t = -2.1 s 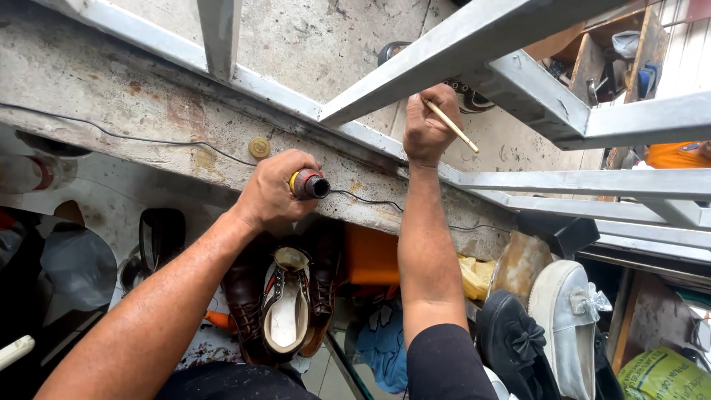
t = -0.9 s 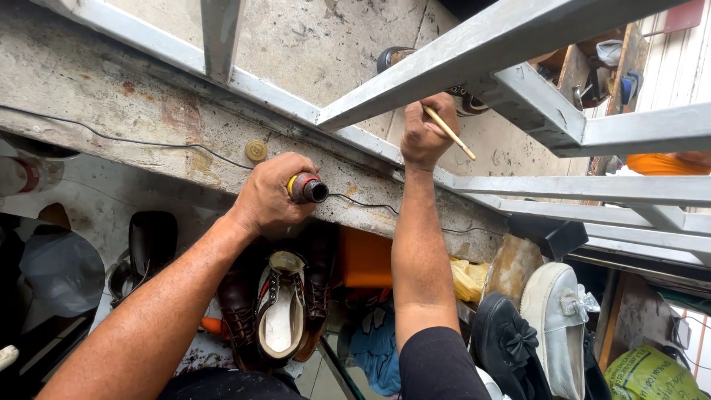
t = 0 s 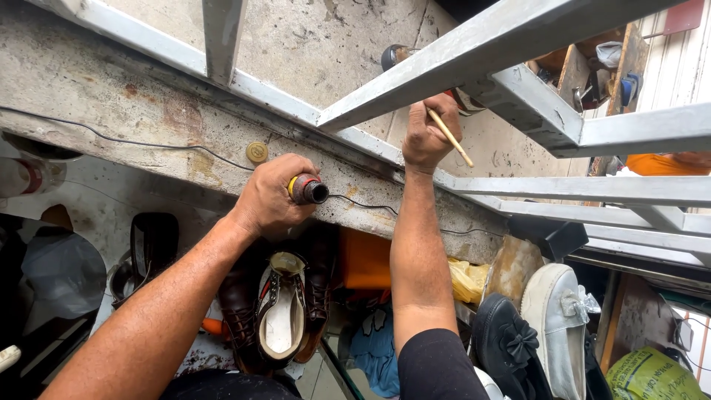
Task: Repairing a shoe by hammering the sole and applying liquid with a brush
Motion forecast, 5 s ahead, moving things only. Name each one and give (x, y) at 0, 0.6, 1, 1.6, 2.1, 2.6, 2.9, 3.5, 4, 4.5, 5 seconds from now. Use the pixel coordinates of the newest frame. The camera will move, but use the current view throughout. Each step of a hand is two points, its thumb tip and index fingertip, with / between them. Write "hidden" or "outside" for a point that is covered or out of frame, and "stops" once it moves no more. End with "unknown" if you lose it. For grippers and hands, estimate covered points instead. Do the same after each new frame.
thin wooden-handled brush: (449, 136) (439, 132) (444, 134) (404, 87) (370, 47) (368, 47) (376, 52) (366, 33) (368, 46) (379, 54) (398, 128)
right hand: (420, 101)/(422, 106) (421, 94)/(421, 97) (424, 94)/(425, 96) (426, 97)/(420, 99) (387, 58)/(418, 29) (380, 58)/(400, 52) (381, 70)/(394, 75) (370, 57)/(380, 55) (372, 76)/(385, 75) (392, 99)/(398, 102) (399, 158)/(407, 151)

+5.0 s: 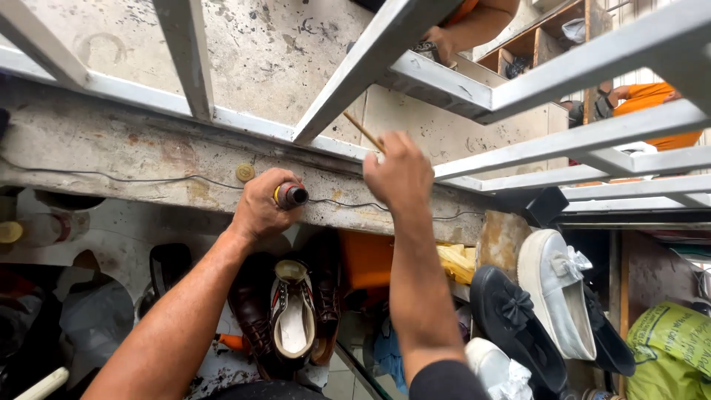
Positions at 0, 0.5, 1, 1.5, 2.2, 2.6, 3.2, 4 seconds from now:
small dark bottle with yellow label: (289, 196) (292, 306) outside outside outside outside outside outside
thin wooden-handled brush: (366, 132) (393, 321) outside outside outside outside outside outside
red bottle cap: hidden (323, 298) outside outside outside outside outside outside
left hand: (299, 202)/(297, 190) (321, 311)/(318, 294) outside outside outside outside outside outside
right hand: (371, 158)/(378, 151) (327, 325)/(348, 288) outside outside outside outside outside outside

